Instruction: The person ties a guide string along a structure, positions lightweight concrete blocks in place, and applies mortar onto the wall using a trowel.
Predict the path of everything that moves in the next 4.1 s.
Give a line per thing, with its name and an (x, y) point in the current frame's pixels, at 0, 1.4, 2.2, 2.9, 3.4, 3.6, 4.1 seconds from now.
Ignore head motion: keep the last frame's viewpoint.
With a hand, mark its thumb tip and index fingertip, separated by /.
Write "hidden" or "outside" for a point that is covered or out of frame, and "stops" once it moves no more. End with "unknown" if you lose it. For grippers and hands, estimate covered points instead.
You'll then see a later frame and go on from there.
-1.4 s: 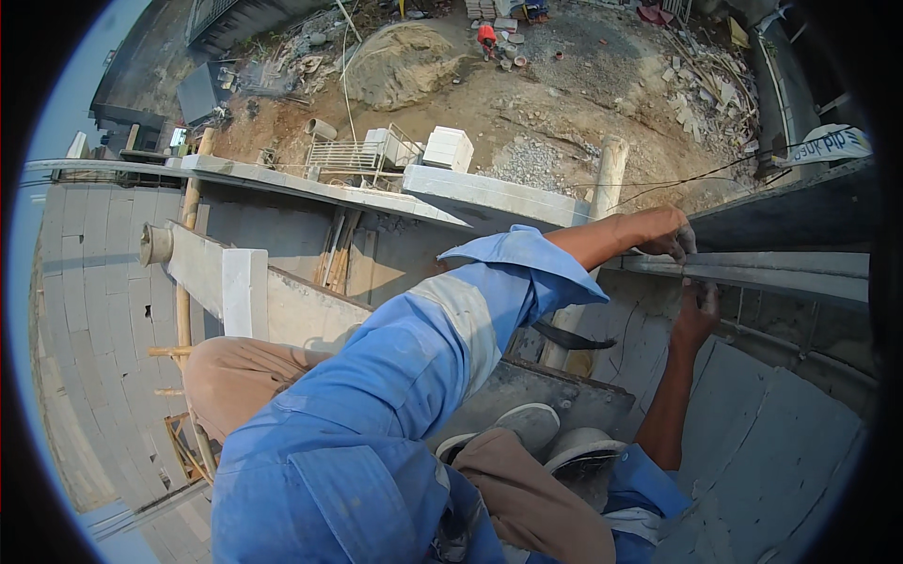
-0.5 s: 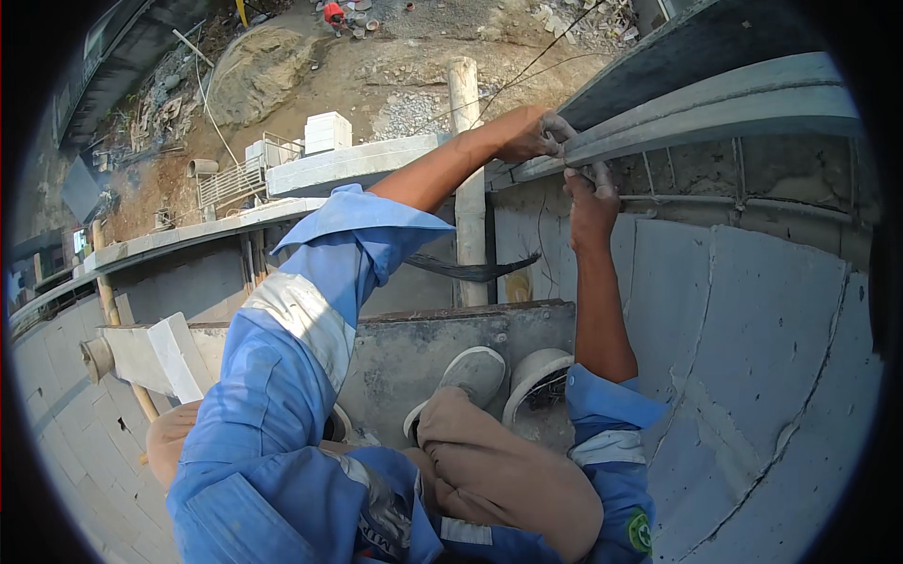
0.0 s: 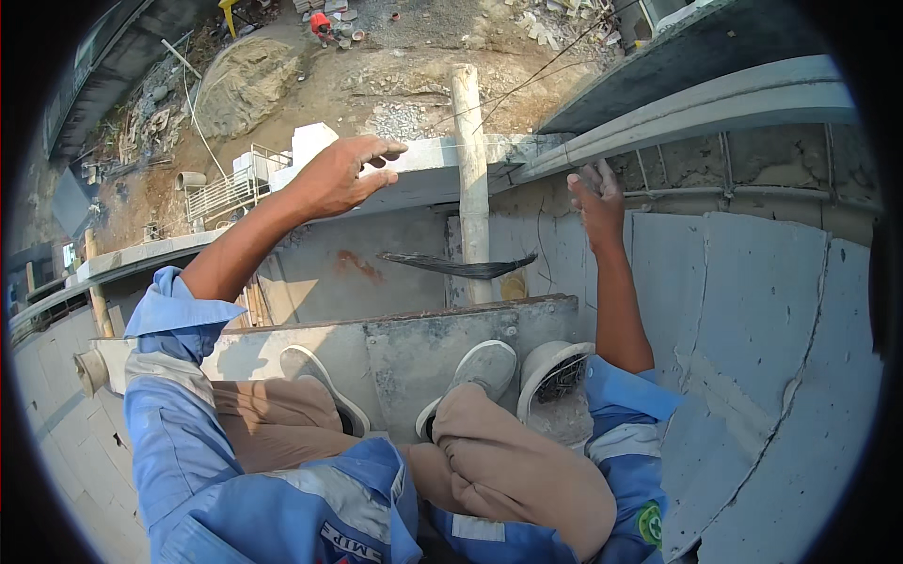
left hand: (391, 180)/(405, 154) (313, 316)/(310, 324) (284, 338)/(282, 333) (300, 308)/(296, 301) (308, 319)/(304, 313) (308, 327)/(304, 321) (315, 322)/(311, 316)
right hand: (576, 178)/(598, 161) (406, 148)/(438, 67) (568, 226)/(582, 216) (591, 210)/(609, 202) (590, 179)/(603, 180) stops

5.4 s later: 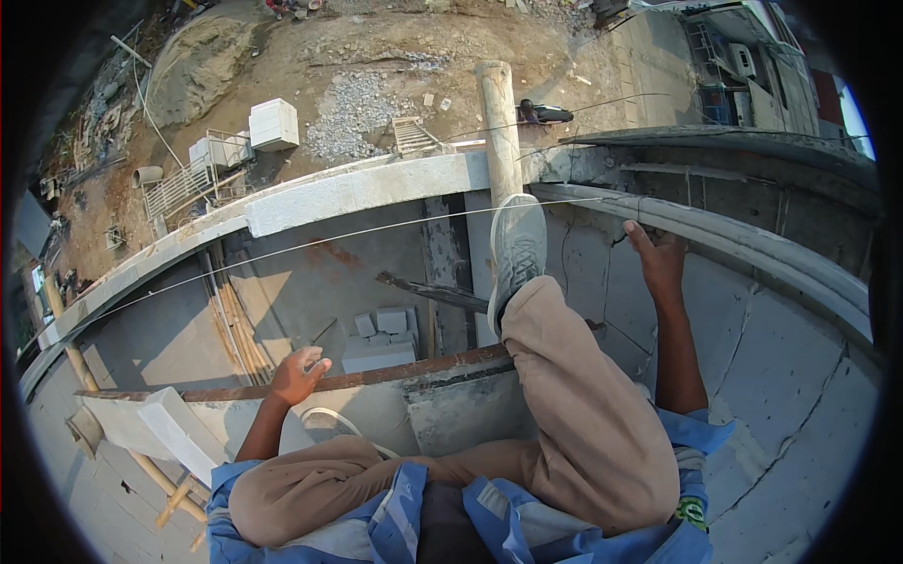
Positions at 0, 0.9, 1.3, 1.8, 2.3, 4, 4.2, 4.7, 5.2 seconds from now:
white lightweight concrete block: (181, 433) (181, 433) (181, 433) (181, 433) (181, 433) (181, 433) (181, 433) (181, 433) (203, 462)
left hand: (327, 364)/(318, 352) (326, 364)/(316, 350) (317, 369)/(307, 354) (281, 387)/(273, 376) (552, 376)/(541, 368) (571, 339)/(559, 330) (499, 311)/(489, 302) (306, 374)/(310, 364) (258, 464)/(257, 458)
right hand: (629, 223)/(641, 215) (627, 224)/(638, 218) (623, 222)/(631, 217) (541, 250)/(553, 231) (459, 255)/(460, 234) (500, 211)/(492, 214) (448, 223)/(460, 231) (436, 258)/(436, 258) (542, 233)/(543, 209)

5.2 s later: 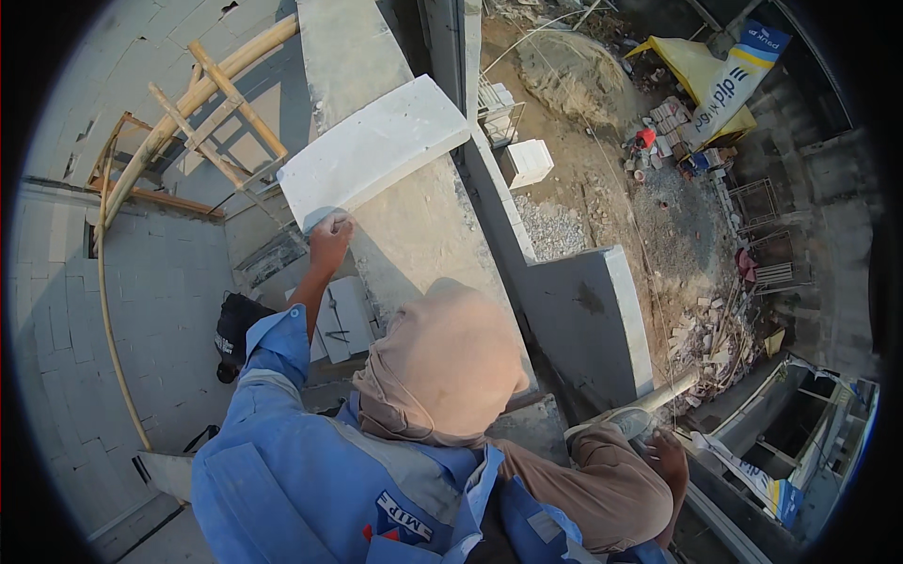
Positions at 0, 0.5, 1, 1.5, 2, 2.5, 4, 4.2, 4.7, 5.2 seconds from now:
white lightweight concrete block: (374, 152) (395, 159) (394, 171) (406, 240) (386, 228) (443, 227) (665, 326) (662, 328) (660, 325) (660, 333)
left hand: (351, 222)/(349, 218) (302, 177)/(319, 187) (301, 237)/(320, 237) (232, 275)/(246, 255) (251, 216)/(259, 223) (303, 238)/(305, 178) (638, 277)/(664, 276) (630, 272)/(658, 271) (626, 269)/(658, 267) (628, 278)/(661, 275)
right hand: (657, 431)/(654, 428) (590, 305)/(601, 295) (449, 145)/(489, 146) (441, 231)/(478, 235) (408, 240)/(403, 209) (470, 250)/(475, 214) (655, 388)/(681, 371) (651, 386)/(676, 370) (648, 384)/(676, 365) (649, 391)/(678, 368)

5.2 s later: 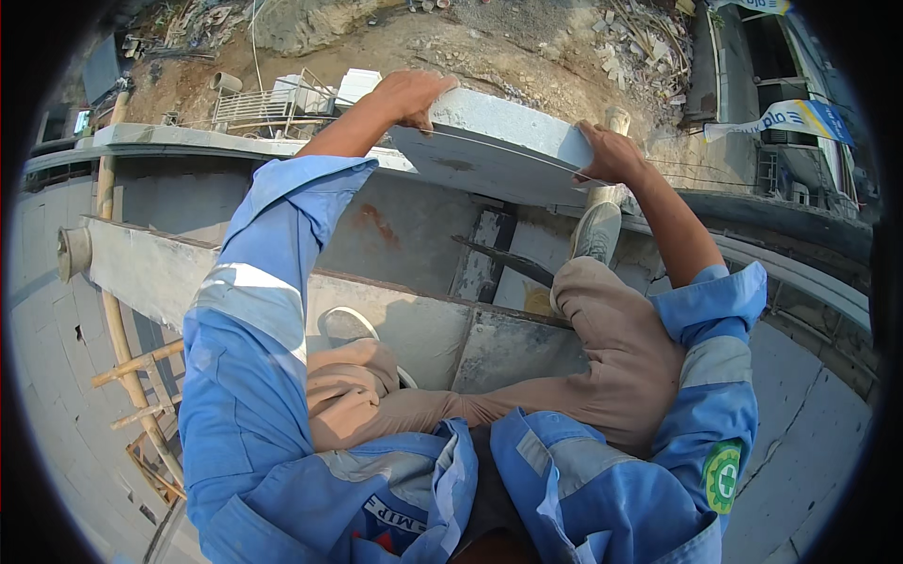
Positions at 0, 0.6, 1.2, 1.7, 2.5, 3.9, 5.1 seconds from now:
white lightweight concrete block: (505, 135) (489, 89) (185, 236) (204, 342) (218, 336) (232, 323) (210, 327)
left hand: (425, 129)/(448, 87) (392, 87)/(417, 45) (143, 298)/(115, 247) (225, 390)/(195, 376) (216, 360)/(207, 368) (234, 397)/(212, 375) (89, 262)/(99, 265)
right hand: (578, 180)/(582, 126) (588, 138)/(589, 88) (311, 181)/(242, 101) (230, 270)/(192, 261) (250, 319)/(223, 286) (273, 330)/(251, 287) (167, 338)/(191, 337)

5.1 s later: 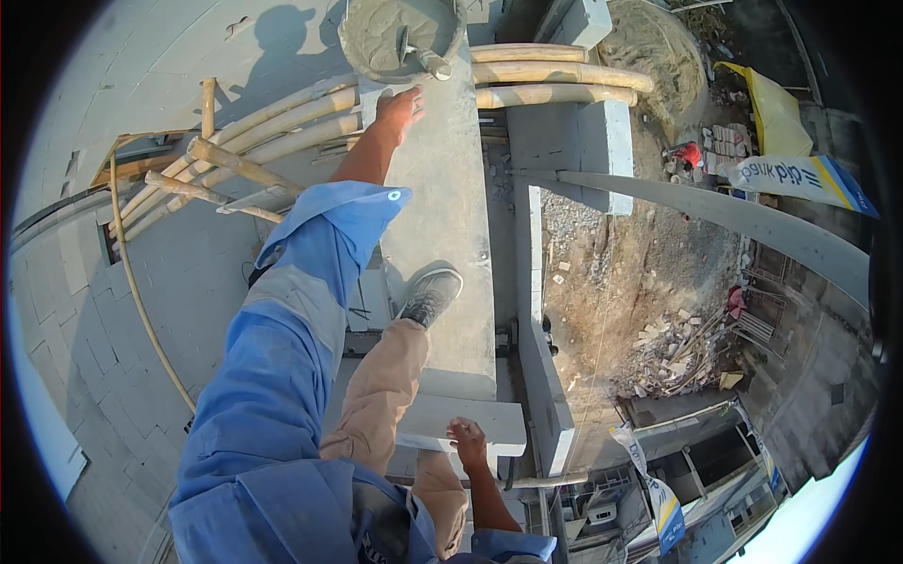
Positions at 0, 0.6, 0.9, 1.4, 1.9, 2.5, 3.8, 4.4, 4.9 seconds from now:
bucket of mortar: (402, 31) (407, 85) (405, 206) (408, 245) (427, 259) (472, 345) (490, 517) (490, 494) (489, 498)
trowel with wooden handle: (425, 59) (428, 124) (420, 251) (424, 282) (432, 285) (464, 361) (476, 510) (475, 487) (477, 491)
left hand: (419, 87)/(411, 93) (398, 139)/(410, 145) (393, 262)/(406, 268) (410, 196)/(392, 154) (391, 288)/(367, 273) (435, 345)/(407, 307) (481, 506)/(477, 492) (489, 479)/(479, 474) (505, 484)/(505, 479)
right hand: (453, 421)/(456, 422) (483, 405)/(483, 409) (462, 386)/(462, 386) (474, 424)/(476, 424) (459, 427)/(458, 422) (447, 474)/(442, 469) outside outside unknown

